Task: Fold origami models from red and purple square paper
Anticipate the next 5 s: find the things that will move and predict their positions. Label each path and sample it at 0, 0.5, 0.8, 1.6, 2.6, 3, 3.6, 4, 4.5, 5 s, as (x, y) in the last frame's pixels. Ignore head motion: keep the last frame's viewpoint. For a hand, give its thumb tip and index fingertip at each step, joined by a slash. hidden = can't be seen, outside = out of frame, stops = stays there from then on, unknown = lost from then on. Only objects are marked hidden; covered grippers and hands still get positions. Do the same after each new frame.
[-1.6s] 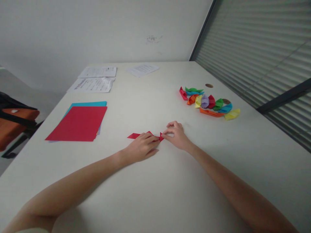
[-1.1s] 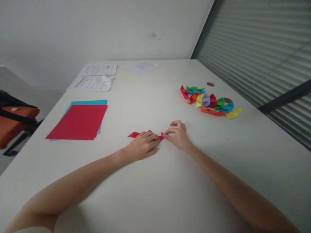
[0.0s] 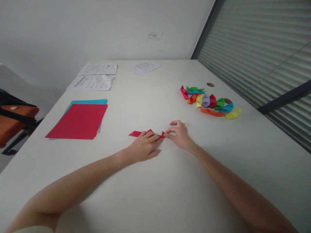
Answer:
left hand: (161, 152)/(164, 140) (161, 152)/(164, 141) (161, 152)/(165, 140) (160, 151)/(163, 139) (157, 147)/(163, 141) stops
right hand: (163, 134)/(165, 135) (166, 130)/(169, 133) (164, 133)/(169, 132) (164, 136)/(163, 137) (166, 138)/(164, 141) (166, 139)/(164, 141) (166, 138)/(164, 139) (166, 139)/(162, 136) stops

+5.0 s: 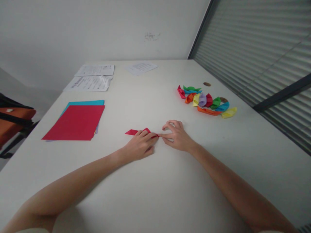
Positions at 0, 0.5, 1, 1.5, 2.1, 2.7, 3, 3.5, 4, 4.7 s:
red origami crane: (144, 132) (144, 132) (143, 132) (144, 132) (144, 132) (153, 143) (153, 144) (155, 144) (147, 145) (144, 148)
left hand: (153, 148)/(159, 139) (153, 148)/(159, 138) (153, 148)/(159, 138) (154, 149)/(159, 139) (154, 150)/(159, 141) (151, 139)/(154, 134) (154, 144)/(158, 137) (155, 141)/(154, 128) (157, 136)/(158, 138) (155, 139)/(158, 139)
right hand: (163, 138)/(157, 137) (163, 138)/(162, 139) (165, 135)/(167, 139) (162, 138)/(161, 138) (160, 141)/(158, 138) (160, 137)/(156, 133) (160, 132)/(157, 124) (157, 132)/(157, 123) (157, 131)/(158, 130) (160, 139)/(154, 140)

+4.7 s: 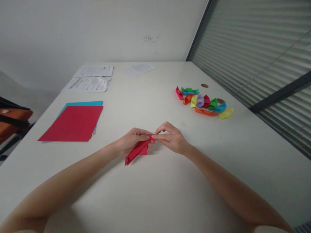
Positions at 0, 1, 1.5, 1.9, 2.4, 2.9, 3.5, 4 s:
red origami crane: (141, 148) (145, 142) (143, 137) (147, 137) (143, 148) (144, 146) (144, 146) (145, 144)
left hand: (152, 138)/(155, 139) (153, 134)/(156, 137) (152, 133)/(157, 133) (150, 135)/(156, 132) (155, 136)/(159, 139) (155, 135)/(157, 139) stops
right hand: (157, 138)/(151, 139) (153, 134)/(156, 136) (155, 132)/(156, 133) (155, 131)/(156, 133) (157, 132)/(159, 136) (156, 133)/(157, 134) stops

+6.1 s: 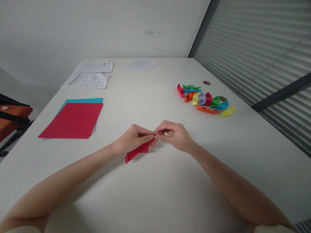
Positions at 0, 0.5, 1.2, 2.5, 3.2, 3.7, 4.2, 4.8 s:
red origami crane: (141, 148) (143, 144) (141, 139) (139, 141) (144, 126) (143, 128) (149, 124) (153, 128)
left hand: (157, 137)/(159, 140) (155, 133)/(157, 139) (151, 136)/(152, 140) (151, 134)/(154, 137) (151, 124)/(153, 126) (150, 128)/(147, 119) (151, 130)/(151, 126) (152, 134)/(152, 120)
right hand: (155, 137)/(154, 134) (155, 133)/(157, 133) (151, 135)/(153, 136) (153, 131)/(155, 134) (155, 131)/(154, 127) (154, 133)/(154, 127) (153, 133)/(154, 127) (152, 135)/(155, 123)

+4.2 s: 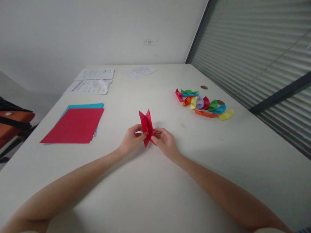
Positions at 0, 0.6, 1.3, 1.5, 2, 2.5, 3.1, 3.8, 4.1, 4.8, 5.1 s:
red origami crane: (147, 128) (151, 132) (149, 136) (149, 136) (149, 138) (151, 139) (153, 138) (151, 138) (153, 137) (153, 130) (151, 133)
left hand: (149, 134)/(149, 130) (150, 138)/(150, 125) (145, 126)/(145, 120) (143, 127)/(143, 116) (146, 131)/(143, 128) (144, 131)/(146, 126) (144, 138)/(145, 133) (153, 152)/(151, 152) (156, 155)/(153, 157) (152, 138)/(147, 134) (150, 133)/(144, 125)
right hand: (151, 137)/(152, 131) (151, 139)/(153, 127) (153, 140)/(147, 136) (153, 140)/(147, 137) (152, 140)/(148, 138) (152, 140)/(150, 139) (154, 135)/(156, 139) (151, 137)/(150, 137) (152, 135)/(151, 135) (155, 133)/(153, 131) (152, 138)/(149, 127)

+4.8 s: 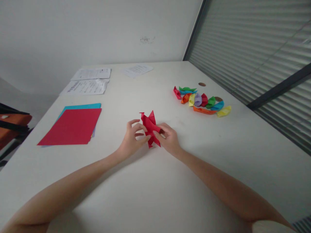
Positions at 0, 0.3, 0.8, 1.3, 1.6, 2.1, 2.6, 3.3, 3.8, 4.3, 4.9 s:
red origami crane: (151, 129) (149, 131) (144, 124) (140, 123) (140, 123) (140, 122) stops
left hand: (150, 136)/(146, 133) (148, 132)/(142, 123) (141, 125)/(131, 115) (145, 132)/(138, 122) (144, 133)/(138, 121) (148, 135)/(140, 121) (149, 135)/(140, 125) (148, 136)/(138, 124) (147, 134)/(148, 131) (148, 135)/(149, 131) (147, 135)/(149, 135)
right hand: (154, 132)/(151, 129) (151, 137)/(147, 126) (153, 134)/(155, 127) (154, 132)/(152, 129) (154, 133)/(152, 132) (154, 134)/(152, 133) (153, 136)/(150, 136) (155, 137)/(148, 132) (155, 138)/(147, 132) (155, 138)/(147, 133) (154, 137)/(149, 135)

